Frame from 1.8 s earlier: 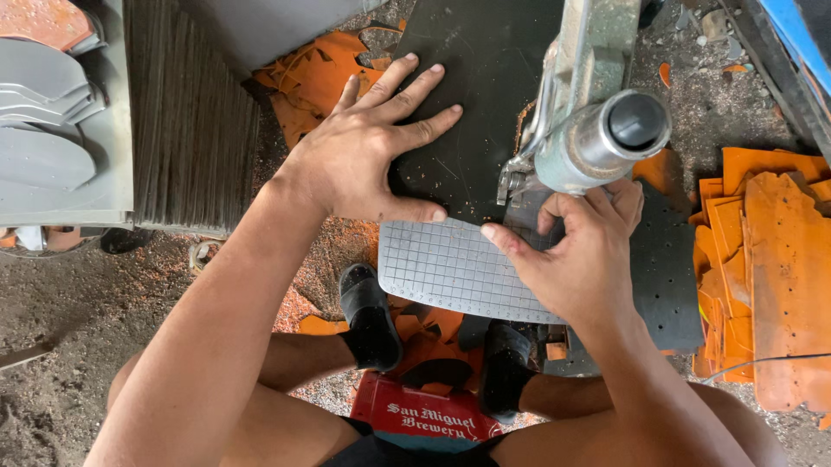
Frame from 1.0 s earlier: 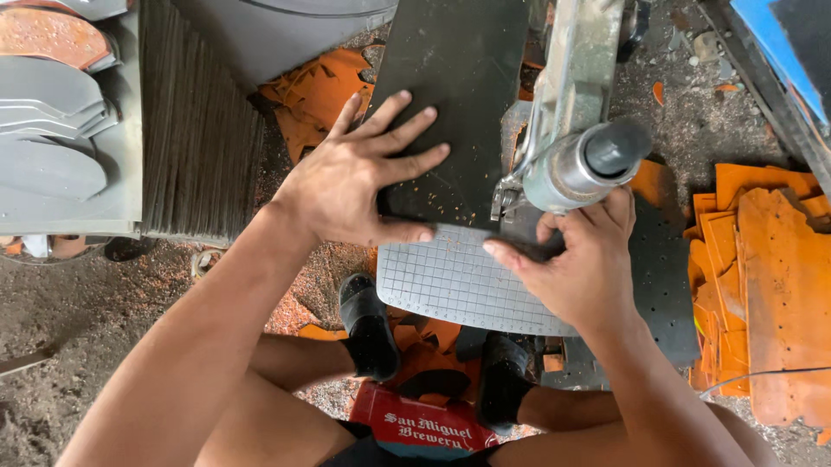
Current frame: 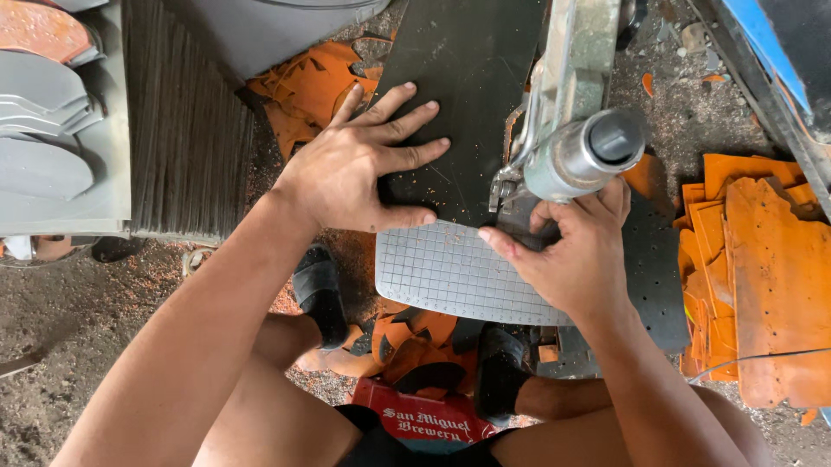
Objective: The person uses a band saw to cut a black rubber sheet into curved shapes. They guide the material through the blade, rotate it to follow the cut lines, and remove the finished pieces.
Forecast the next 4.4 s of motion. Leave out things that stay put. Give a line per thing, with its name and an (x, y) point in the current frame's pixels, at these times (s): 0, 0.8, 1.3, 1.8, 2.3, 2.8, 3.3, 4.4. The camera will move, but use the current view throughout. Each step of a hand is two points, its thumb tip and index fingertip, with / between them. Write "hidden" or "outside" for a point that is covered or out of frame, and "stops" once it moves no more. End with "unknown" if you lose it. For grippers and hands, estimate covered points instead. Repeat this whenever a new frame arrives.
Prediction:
black rubber sheet: (465, 97) (417, 102) (390, 103) (370, 125) (361, 135) (360, 128) (368, 246) (460, 323)
left hand: (425, 224)/(442, 148) (439, 241)/(426, 163) (448, 243)/(417, 171) (461, 248)/(414, 190) (466, 242)/(421, 191) (469, 228)/(422, 179) (463, 311)/(445, 263) (471, 438)/(463, 327)
right hand: (488, 236)/(543, 233) (495, 232)/(548, 232) (498, 224)/(545, 224) (506, 241)/(524, 218) (500, 236)/(518, 207) (498, 234)/(517, 206) (472, 279)/(467, 241) (514, 282)/(520, 242)

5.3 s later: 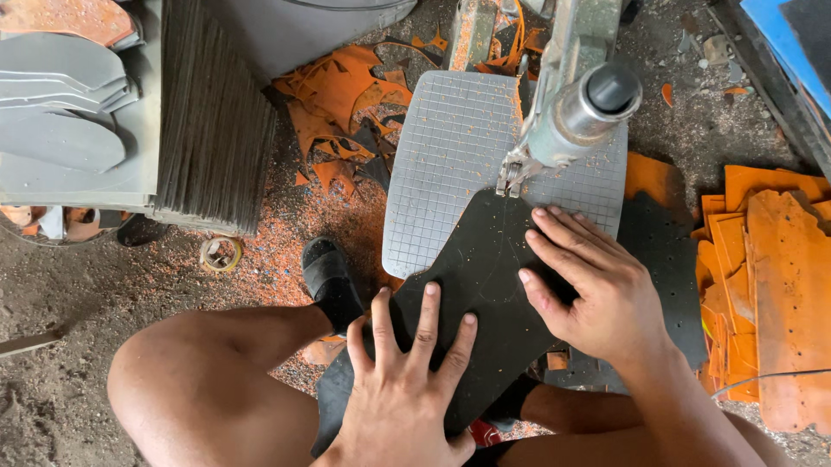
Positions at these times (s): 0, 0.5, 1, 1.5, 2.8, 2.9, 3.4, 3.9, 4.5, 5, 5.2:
black rubber sheet: (465, 309) (464, 307) (464, 305) (463, 301) (459, 272) (461, 271) (468, 259) (475, 249) (481, 258) (496, 257) (498, 256)
left hand: (467, 431)/(469, 321) (455, 433)/(467, 322) (455, 428)/(466, 320) (446, 424)/(462, 317) (446, 386)/(470, 283) (451, 382)/(473, 278) (475, 368)/(490, 262) (491, 351)/(500, 247) (470, 418)/(461, 315) (488, 419)/(500, 359) (494, 418)/(509, 357)
right hand: (525, 271)/(531, 236) (525, 273)/(531, 238) (524, 271)/(530, 238) (529, 262)/(532, 235) (536, 233)/(541, 204) (538, 228)/(540, 199) (548, 207)/(546, 184) (553, 189)/(552, 170) (533, 206)/(559, 158) (547, 190)/(539, 162) (549, 185)/(542, 164)

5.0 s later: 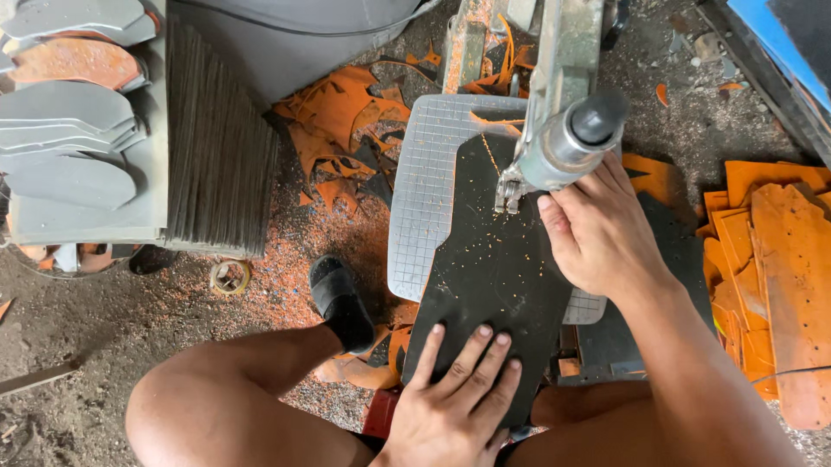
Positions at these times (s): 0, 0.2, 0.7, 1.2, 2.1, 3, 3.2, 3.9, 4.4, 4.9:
black rubber sheet: (500, 270) (502, 269) (504, 257) (507, 249) (509, 238) (520, 218) (520, 214) (519, 190) (506, 175) (492, 168)
left hand: (502, 432)/(511, 371) (508, 431)/(520, 368) (518, 416)/(528, 360) (521, 389)/(533, 345) (541, 357)/(549, 323) (601, 332)/(596, 317) (615, 318)/(605, 293) (590, 318)/(608, 284) (465, 275)/(455, 222) (471, 274)/(463, 222)
right hand: (547, 201)/(537, 174) (548, 196)/(539, 177) (540, 225)/(581, 162) (535, 242)/(566, 185) (535, 247)/(566, 187) (586, 247)/(614, 194) (596, 244)/(624, 194) (613, 236)/(625, 199) (495, 289)/(562, 212) (516, 284)/(564, 194)

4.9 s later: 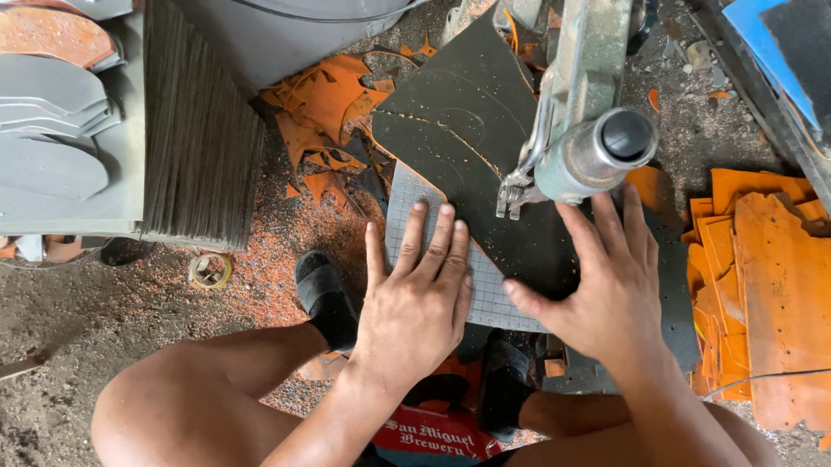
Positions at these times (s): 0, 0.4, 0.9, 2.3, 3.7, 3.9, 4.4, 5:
black rubber sheet: (491, 169) (477, 160) (473, 158) (443, 178) (441, 158) (440, 154) (450, 123) (547, 133)
left hand: (466, 278)/(459, 224) (470, 280)/(462, 229) (472, 284)/(465, 231) (475, 295)/(411, 208) (448, 257)/(458, 215) (449, 252)/(459, 210) (461, 221)/(472, 178) (364, 280)/(362, 219)
right hand: (510, 288)/(562, 199) (528, 276)/(559, 178) (536, 264)/(566, 156) (555, 214)/(577, 149) (569, 163)/(577, 99) (568, 159)/(577, 91) (582, 142)/(598, 127) (594, 211)/(631, 167)

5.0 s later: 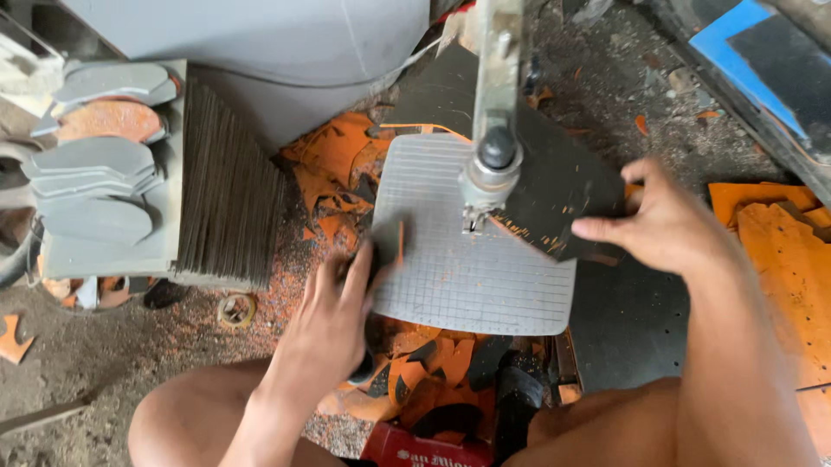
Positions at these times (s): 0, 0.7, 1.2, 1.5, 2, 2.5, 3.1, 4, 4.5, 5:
black rubber sheet: (526, 162) (565, 260) (512, 293) (509, 275) (507, 267) (504, 264) (504, 261) (508, 251) (508, 250) (511, 242)
left hand: (365, 304)/(361, 248) (548, 401)/(529, 278) (475, 439)/(474, 335) (489, 402)/(484, 312) (497, 392)/(487, 309) (492, 382)/(489, 305) (491, 376)/(489, 299) (501, 354)/(496, 281) (525, 372)/(489, 278) (478, 343)/(461, 254)
right hand: (576, 228)/(609, 186) (581, 384)/(594, 361) (537, 357)/(551, 251) (541, 331)/(551, 215) (542, 322)/(541, 200) (541, 316)/(541, 193) (537, 313)/(538, 199) (547, 284)/(546, 196) (544, 283)/(542, 190) (526, 290)/(574, 189)

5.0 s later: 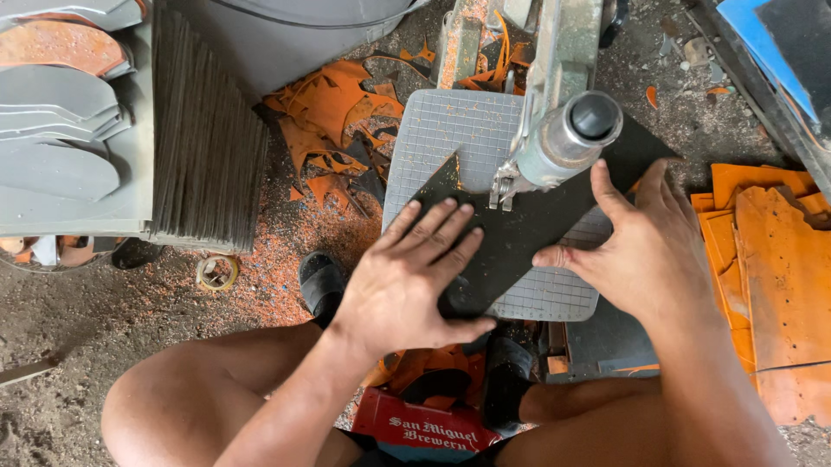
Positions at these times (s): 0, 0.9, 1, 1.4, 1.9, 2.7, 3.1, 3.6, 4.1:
black rubber sheet: (526, 218) (523, 216) (522, 218) (523, 213) (523, 208) (514, 194) (515, 213) (506, 228) (507, 230)
left hand: (486, 323)/(474, 229) (439, 250)/(469, 184) (438, 247)/(468, 182) (439, 241)/(469, 175) (441, 235)/(469, 169) (438, 194)/(374, 132) (441, 138)/(437, 82) (471, 102)/(472, 52) (480, 88)/(477, 42)
right hand: (535, 268)/(595, 164) (571, 256)/(610, 207) (574, 262)/(614, 216) (574, 248)/(612, 201) (574, 241)/(612, 194) (553, 275)/(601, 202) (554, 314)/(590, 253) (527, 329)/(557, 275) (515, 322)/(546, 287)

